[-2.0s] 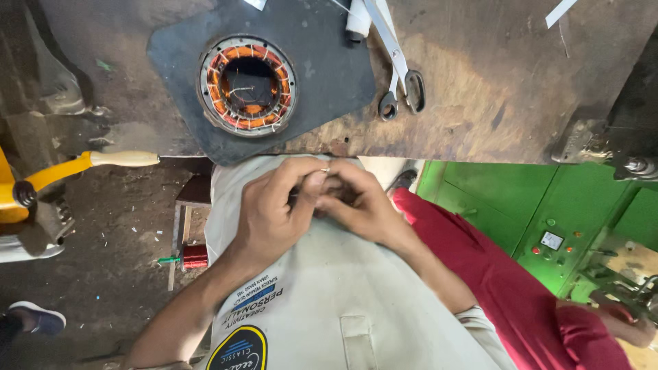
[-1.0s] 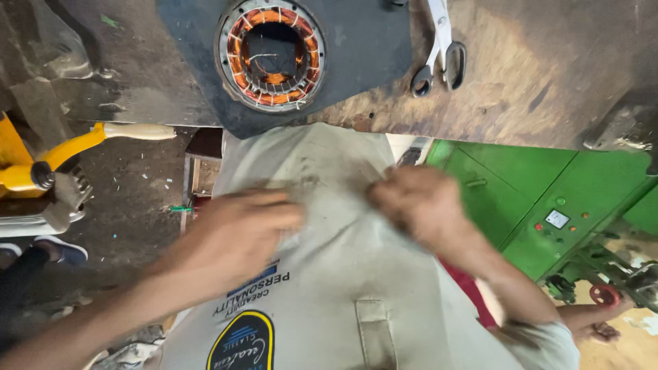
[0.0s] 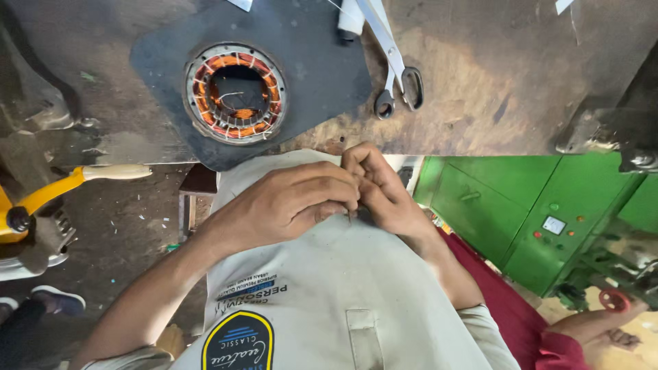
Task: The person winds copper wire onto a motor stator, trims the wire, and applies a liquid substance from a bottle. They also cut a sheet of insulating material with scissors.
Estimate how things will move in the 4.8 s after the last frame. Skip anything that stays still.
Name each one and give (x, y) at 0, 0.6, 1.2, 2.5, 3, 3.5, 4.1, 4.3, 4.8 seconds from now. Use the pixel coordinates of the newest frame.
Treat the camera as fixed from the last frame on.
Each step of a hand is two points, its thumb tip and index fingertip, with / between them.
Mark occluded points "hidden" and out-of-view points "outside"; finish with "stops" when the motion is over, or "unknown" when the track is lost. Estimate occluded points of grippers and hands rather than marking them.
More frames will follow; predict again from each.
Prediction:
motor stator with copper windings: (235, 94) (235, 94) (235, 94) (235, 94) (235, 94) (252, 107) (264, 85) (290, 69) (267, 65)
left hand: (339, 215)/(348, 199) (353, 195)/(366, 178) (346, 181)/(363, 160) (288, 161)/(290, 142) (230, 124)/(219, 120) (262, 137)/(255, 117) (269, 118)/(264, 98) (225, 146)/(196, 114) (285, 147)/(235, 85)
right hand: (357, 179)/(345, 167) (371, 180)/(380, 173) (364, 174)/(362, 170) (307, 164)/(314, 153) (323, 112)/(318, 110) outside (272, 147)/(269, 80) (279, 130)/(299, 96) (322, 31)/(263, 32)

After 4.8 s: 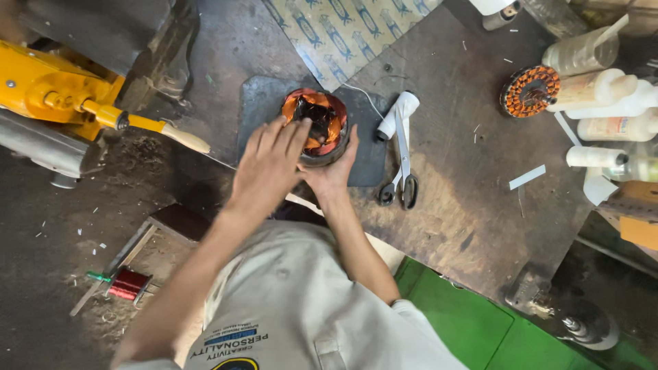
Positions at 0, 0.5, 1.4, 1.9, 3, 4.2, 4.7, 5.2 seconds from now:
motor stator with copper windings: (315, 126) (311, 128) (301, 112) (308, 121) (320, 129) (314, 114) (316, 121) (310, 128)
left hand: (304, 176)/(303, 118) (287, 155)/(297, 139) (297, 145)/(298, 131) (304, 154)/(301, 147) (312, 166)/(316, 144) (307, 145)/(307, 134) (303, 153)/(305, 136) (291, 143)/(265, 121)
right hand: (354, 125)/(318, 112) (324, 179)/(333, 143) (310, 148)/(307, 133) (311, 160)/(312, 148) (321, 165)/(326, 145) (321, 149)/(321, 135) (320, 153)/(322, 137) (341, 135)/(342, 105)

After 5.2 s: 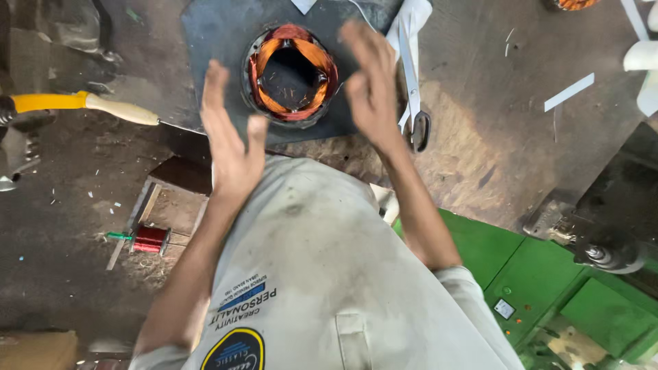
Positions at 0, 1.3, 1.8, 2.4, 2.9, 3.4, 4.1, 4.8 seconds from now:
motor stator with copper windings: (290, 76) (274, 34) (277, 35) (288, 31) (281, 28) (284, 28) (265, 44) (276, 56)
left hand: (263, 104)/(222, 70) (289, 82)/(284, 64) (262, 79)/(245, 53) (302, 104)/(289, 77) (296, 73)/(290, 61) (299, 91)/(294, 83) (257, 30)/outside (264, 55)/(257, 12)
right hand: (337, 79)/(338, 28) (303, 87)/(302, 60) (335, 26)/outside (317, 101)/(311, 57) (310, 75)/(304, 53) (310, 83)/(309, 67) outside (291, 31)/(276, 10)

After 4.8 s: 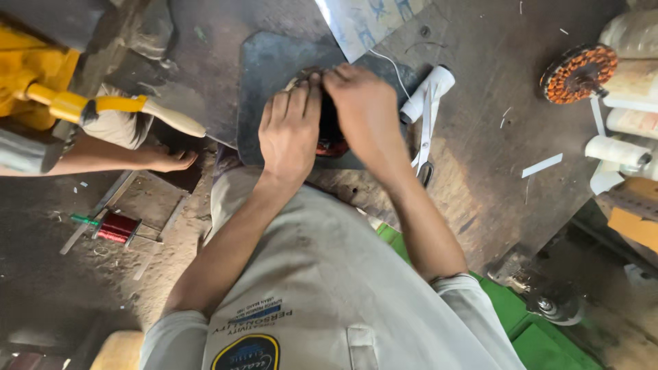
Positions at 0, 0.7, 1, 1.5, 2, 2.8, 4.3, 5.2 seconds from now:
motor stator with copper windings: (324, 111) (334, 107) (338, 104) (341, 85) (348, 102) (344, 111) (378, 149) (339, 169)
left hand: (310, 105)/(312, 73) (354, 81)/(335, 21) (360, 84)/(339, 20) (329, 142)/(337, 107) (330, 145)/(328, 112) (335, 137)/(338, 120) (305, 45)/(305, 20) (335, 131)/(339, 119)
right hand: (338, 92)/(330, 74) (359, 78)/(372, 27) (385, 85)/(401, 34) (344, 141)/(349, 109) (352, 138)/(344, 117) (614, 164)/(609, 160) unknown

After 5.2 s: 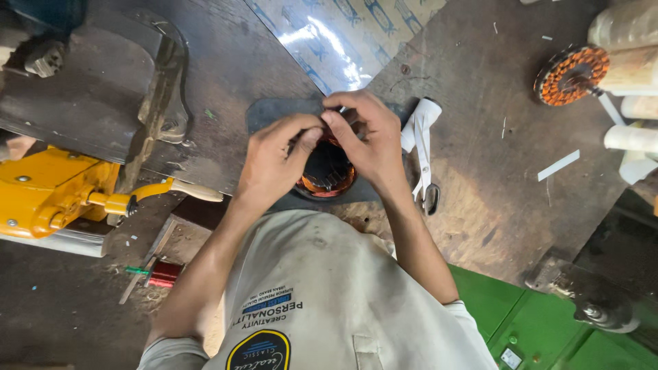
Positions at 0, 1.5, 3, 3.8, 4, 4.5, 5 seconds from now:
motor stator with copper windings: (323, 161) (299, 146) (310, 153) (310, 153) (320, 149) (307, 134) (313, 145)
left hand: (315, 130)/(317, 119) (293, 134)/(294, 122) (188, 151)/(175, 118) (280, 104)/(291, 85) (284, 134)/(291, 111) (338, 182)/(354, 137) (328, 268)/(342, 259)
right hand: (328, 119)/(330, 103) (406, 134)/(412, 118) (361, 109)/(329, 106) (341, 191)/(357, 163) (329, 186)/(360, 155) (423, 200)/(408, 188) (321, 182)/(307, 180)

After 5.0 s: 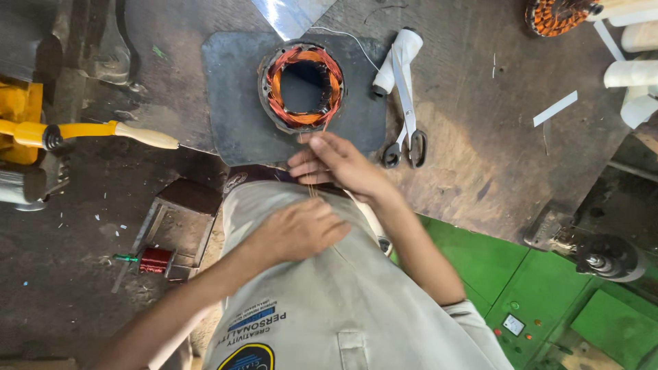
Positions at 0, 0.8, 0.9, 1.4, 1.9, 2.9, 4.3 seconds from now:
motor stator with copper windings: (301, 86) (301, 86) (301, 86) (317, 81) (317, 75) (335, 92) (302, 71)
left hand: (330, 235)/(344, 225) (309, 188)/(339, 173) (308, 179)/(336, 161) (314, 130)/(313, 112) (308, 100)/(325, 75) (339, 64)/(343, 44) (292, 65)/(273, 31)
right hand: (319, 139)/(304, 138) (372, 188)/(370, 176) (371, 159)/(370, 140) (324, 130)/(324, 118) (370, 87)/(371, 73) (353, 73)/(360, 58) (314, 55)/(323, 16)

